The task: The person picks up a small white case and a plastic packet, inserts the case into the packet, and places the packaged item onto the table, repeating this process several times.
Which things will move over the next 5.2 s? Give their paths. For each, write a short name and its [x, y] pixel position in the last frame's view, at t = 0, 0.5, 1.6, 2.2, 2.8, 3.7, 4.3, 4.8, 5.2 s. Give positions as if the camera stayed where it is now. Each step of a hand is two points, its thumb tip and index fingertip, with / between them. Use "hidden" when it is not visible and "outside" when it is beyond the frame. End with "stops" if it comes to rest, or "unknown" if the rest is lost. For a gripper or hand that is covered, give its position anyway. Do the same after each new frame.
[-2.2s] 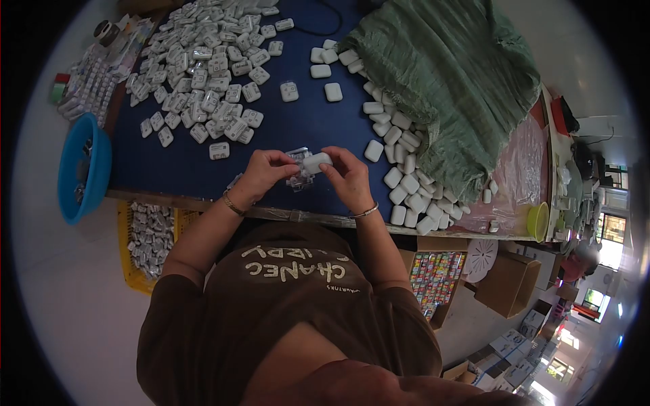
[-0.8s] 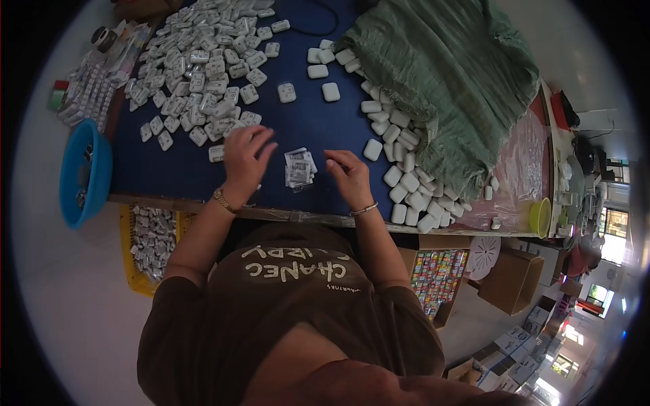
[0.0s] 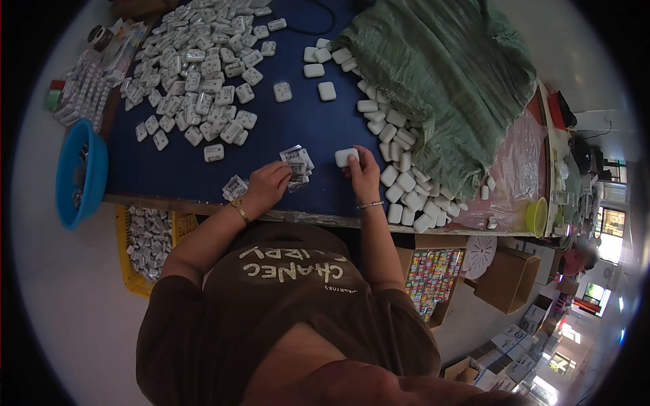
small white case: [346, 157] [328, 163] [304, 161] [304, 161] [299, 169] [291, 172] [191, 149] stops
small white case: [376, 126] [376, 126] [376, 126] [376, 126] [376, 126] [376, 126] [375, 126] [350, 154] [331, 161]
clear printed plastic packet: [292, 174] [294, 176] [301, 163] [302, 161] [298, 169] [291, 172] [191, 149] stops
left hand: [291, 178]/[291, 174] [290, 178]/[289, 173] [298, 168]/[297, 157] [292, 164]/[291, 154] [300, 174]/[300, 166] [286, 169]/[291, 159] [292, 185]/[299, 178] [294, 178]/[297, 172] [292, 169]/[291, 164]
right hand: [348, 156]/[350, 147] [331, 167]/[333, 155] [310, 163]/[313, 151] [313, 162]/[316, 150] [307, 169]/[310, 158] [302, 172]/[296, 156] [376, 132]/[383, 118] [350, 154]/[357, 142] [334, 167]/[338, 156]

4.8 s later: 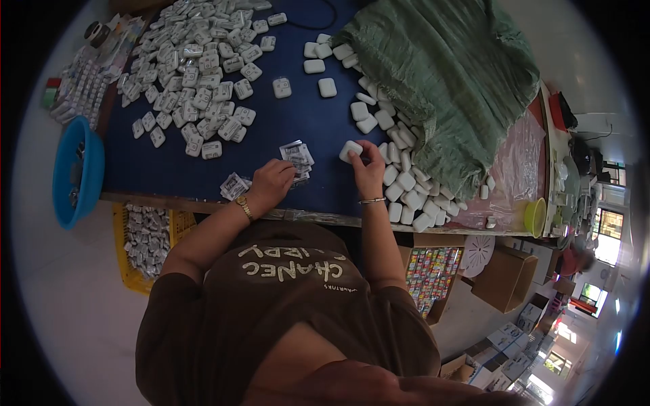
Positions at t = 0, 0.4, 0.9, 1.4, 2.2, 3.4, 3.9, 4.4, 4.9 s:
small white case: [350, 152] [331, 159] [310, 161] [299, 163] [287, 173] hidden hidden hidden hidden
small white case: [367, 124] [367, 124] [367, 124] [367, 124] [367, 124] [352, 139] [316, 152] [303, 162] [299, 161]
left hand: [293, 176]/[296, 170] [291, 167]/[290, 161] [291, 167]/[292, 162] [296, 169]/[296, 158] [295, 166]/[297, 162] [292, 176]/[293, 171] [284, 159]/[286, 156] [289, 169]/[288, 163] [295, 170]/[294, 162]
right hand: [350, 152]/[357, 140] [333, 165]/[337, 153] [323, 162]/[316, 149] [309, 167]/[311, 152] [299, 172]/[292, 156] [361, 138]/[357, 132] [322, 154]/[322, 142] [309, 164]/[307, 151] [307, 163]/[307, 151]

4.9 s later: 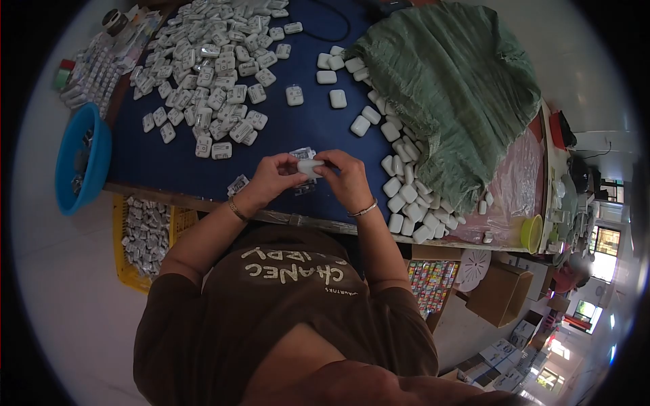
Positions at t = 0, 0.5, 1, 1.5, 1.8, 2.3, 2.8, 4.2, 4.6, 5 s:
small white case: [310, 167] [310, 168] [304, 166] [302, 173] [302, 180] hidden hidden hidden hidden hidden
small white case: [360, 126] [360, 126] [360, 126] [360, 126] [360, 126] [360, 126] [353, 142] [308, 168] [298, 169] [264, 142]
clear printed plastic packet: [308, 167] [310, 168] [304, 166] [302, 173] [302, 180] hidden hidden hidden hidden hidden
clear printed plastic packet: hidden hidden hidden hidden hidden hidden [304, 175] [309, 167] [299, 169] [264, 143]
left hand: [304, 176]/[304, 168] [305, 172]/[306, 167] [306, 170]/[308, 166] [310, 169]/[313, 168] [310, 171]/[314, 169] [298, 182]/[306, 171] [300, 182]/[301, 176] [307, 174]/[307, 171] [305, 169]/[307, 167] [272, 143]/[268, 134]
right hand: [317, 169]/[318, 158] [318, 165]/[318, 154] [317, 170]/[318, 156] [313, 177]/[311, 160] [310, 179]/[306, 165] [339, 145]/[340, 138] [349, 147]/[353, 140] [318, 167]/[320, 157] [312, 170]/[309, 160] [316, 165]/[312, 156]

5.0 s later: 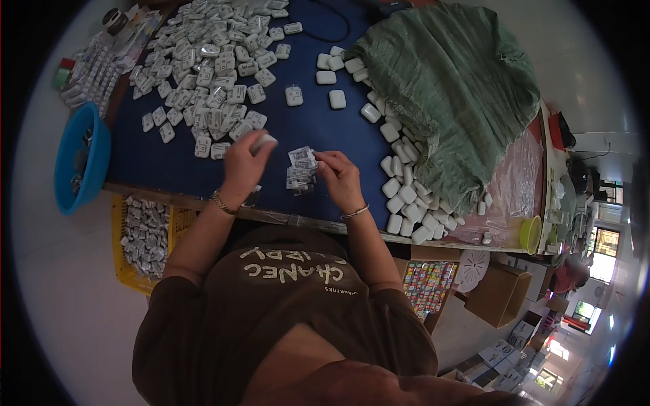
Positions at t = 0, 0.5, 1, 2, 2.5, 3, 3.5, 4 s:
small white case: [337, 99] [337, 99] [334, 138] [316, 166] [309, 164] [306, 171] [297, 176] hidden
left hand: [271, 143]/[267, 134] [296, 183]/[303, 175] [300, 178]/[300, 174] [299, 169]/[300, 166] [305, 170]/[304, 163] [306, 173]/[308, 174] [304, 163]/[305, 164] [302, 182]/[306, 169]
right hand: [316, 166]/[311, 156] [331, 110]/[341, 97] [333, 144]/[337, 130] [321, 169]/[326, 154] [315, 166]/[322, 157] [314, 166]/[317, 159] [306, 173]/[304, 162] [331, 145]/[332, 138]

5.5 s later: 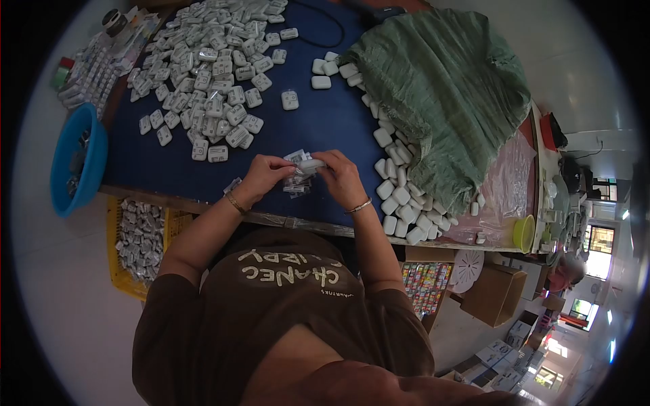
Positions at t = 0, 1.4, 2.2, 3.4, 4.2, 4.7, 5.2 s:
small white case: [321, 82] [321, 82] [321, 82] [334, 184] [330, 170] [320, 174] [315, 176]
small white case: [318, 66] [318, 66] [319, 66] [358, 175] [366, 172] stops
clear printed plastic packet: hidden hidden hidden [295, 182] [301, 175] [310, 176] [311, 177]
left hand: [294, 169]/[295, 167] [264, 126]/[258, 114] [297, 195]/[305, 180] [292, 193]/[294, 187] [294, 178]/[293, 178] [301, 182]/[301, 177] [306, 186]/[306, 181]
right hand: [322, 165]/[317, 153] [321, 160]/[317, 151] [309, 53]/[321, 40] [332, 190]/[339, 172] [332, 172]/[333, 163] [326, 180]/[327, 166] [320, 180]/[322, 168]

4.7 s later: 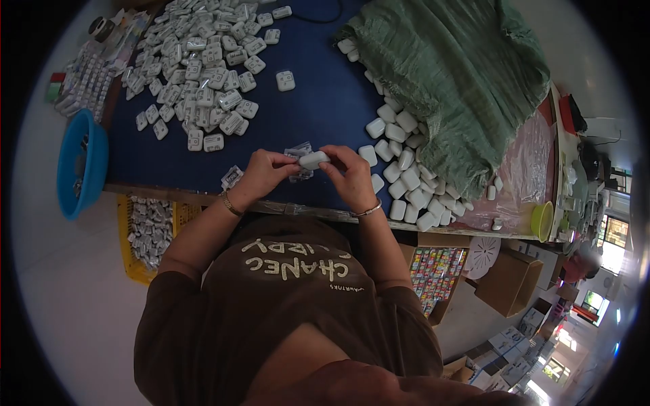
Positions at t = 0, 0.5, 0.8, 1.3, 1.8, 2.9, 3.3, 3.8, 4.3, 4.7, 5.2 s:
small white case: [368, 155] [368, 155] [368, 155] [368, 155] [367, 154] [324, 154] [318, 158] [316, 163] [309, 167] [279, 94] [279, 94]
clear printed plastic packet: hidden hidden hidden hidden hidden [304, 159] [315, 161] [318, 163] [310, 167] [279, 94] [279, 94]
left hand: [298, 168]/[299, 162] [302, 172]/[304, 166] [306, 163]/[309, 162] [255, 114]/[248, 101] [289, 175]/[295, 167] [290, 160]/[291, 157] [296, 163]/[298, 158] [307, 164]/[311, 163] [303, 156]/[307, 156] [286, 150]/[289, 133] [290, 171]/[296, 166]
right hand: [323, 164]/[324, 149] [316, 165]/[318, 152] [316, 163]/[313, 152] [335, 154]/[333, 142] [366, 160]/[376, 146] [325, 159]/[327, 141] [322, 161]/[325, 143] [321, 158]/[323, 151] [313, 163]/[309, 153] [370, 161]/[370, 152] [359, 187]/[365, 174]

